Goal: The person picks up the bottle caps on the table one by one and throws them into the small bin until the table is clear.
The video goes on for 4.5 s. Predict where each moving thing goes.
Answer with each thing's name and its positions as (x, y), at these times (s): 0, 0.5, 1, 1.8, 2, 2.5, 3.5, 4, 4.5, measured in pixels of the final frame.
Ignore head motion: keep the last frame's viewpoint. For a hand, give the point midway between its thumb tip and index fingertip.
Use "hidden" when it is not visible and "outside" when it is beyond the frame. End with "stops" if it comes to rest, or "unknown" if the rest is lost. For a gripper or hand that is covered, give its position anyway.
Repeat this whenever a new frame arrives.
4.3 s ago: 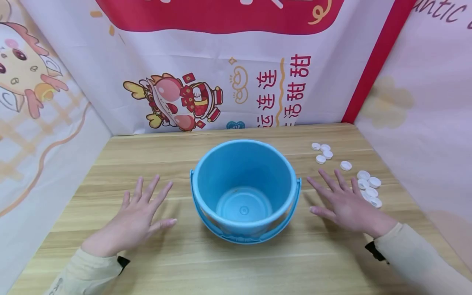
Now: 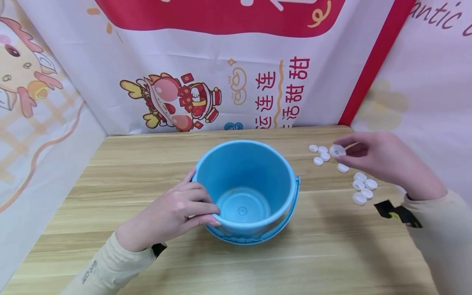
white bottle cap: (337, 151) (284, 148) (247, 137) (230, 139) (230, 139) (228, 141) (254, 217) stops
right hand: (329, 155) (277, 151) (240, 140) (221, 143) (221, 142) (220, 144) (242, 135) (291, 133) (326, 161)

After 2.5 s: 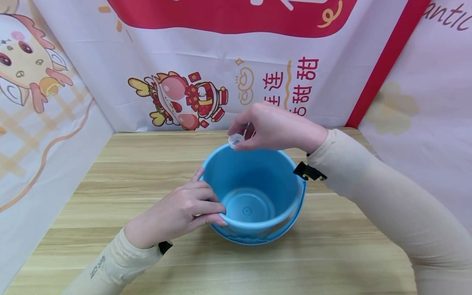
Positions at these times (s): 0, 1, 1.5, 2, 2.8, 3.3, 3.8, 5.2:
white bottle cap: (236, 141) (260, 218) stops
white bottle cap: (366, 202) (366, 202) (366, 202) (366, 202) (366, 202) (363, 202) (363, 201) (324, 136)
right hand: (227, 144) (250, 135) (298, 134) (333, 163) (359, 198) (356, 202) (355, 203) (313, 138)

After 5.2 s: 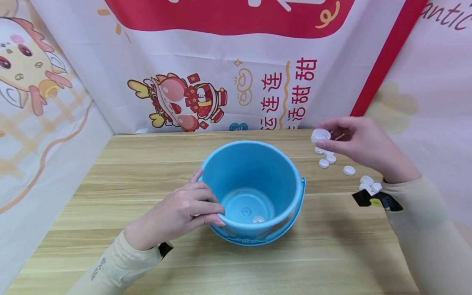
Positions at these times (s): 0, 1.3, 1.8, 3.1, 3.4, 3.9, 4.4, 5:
white bottle cap: (321, 137) (249, 120) (244, 125) hidden hidden hidden hidden hidden
right hand: (311, 138) (240, 121) (235, 126) (297, 137) (331, 149) (368, 173) (374, 187) (370, 187)

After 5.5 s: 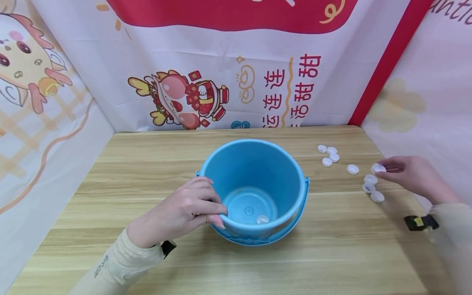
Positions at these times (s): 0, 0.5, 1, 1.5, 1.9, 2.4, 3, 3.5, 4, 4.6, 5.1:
white bottle cap: (378, 169) (354, 152) (326, 133) (290, 119) (265, 114) (248, 119) (244, 123) (241, 133) (250, 217) stops
right hand: (371, 170) (348, 154) (320, 135) (284, 120) (261, 116) (243, 120) (238, 124) (237, 129) (245, 127) (306, 119) (343, 140)

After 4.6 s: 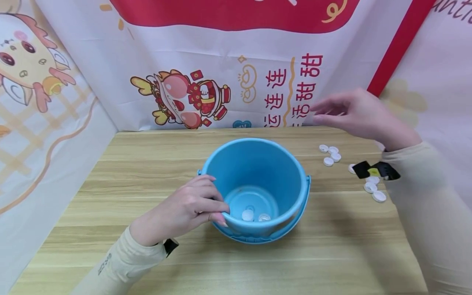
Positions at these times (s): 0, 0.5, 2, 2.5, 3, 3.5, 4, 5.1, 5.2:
white bottle cap: (352, 169) (352, 169) (353, 169) (352, 169) (348, 151) (331, 130) (306, 114) (244, 120) (243, 122)
right hand: (307, 118) (345, 139) (347, 171) (347, 171) (340, 152) (323, 131) (297, 116) (237, 121) (236, 122)

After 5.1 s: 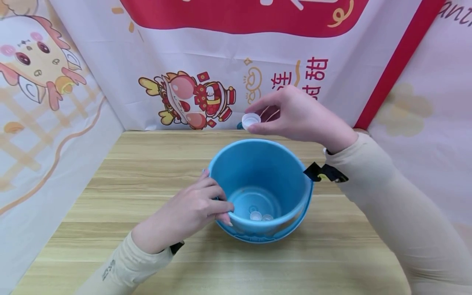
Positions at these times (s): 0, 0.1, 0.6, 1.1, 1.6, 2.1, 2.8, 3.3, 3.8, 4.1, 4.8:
white bottle cap: (251, 121) (249, 123) (245, 127) (238, 211) stops
white bottle cap: (376, 182) (376, 182) (376, 182) (376, 182) (376, 182) (376, 182) (376, 183) (375, 183) (379, 178) (376, 166) (352, 133)
right hand: (244, 122) (242, 123) (237, 127) (240, 131) (289, 122) (338, 140) (368, 177) (368, 183) (369, 180) (364, 166) (342, 134)

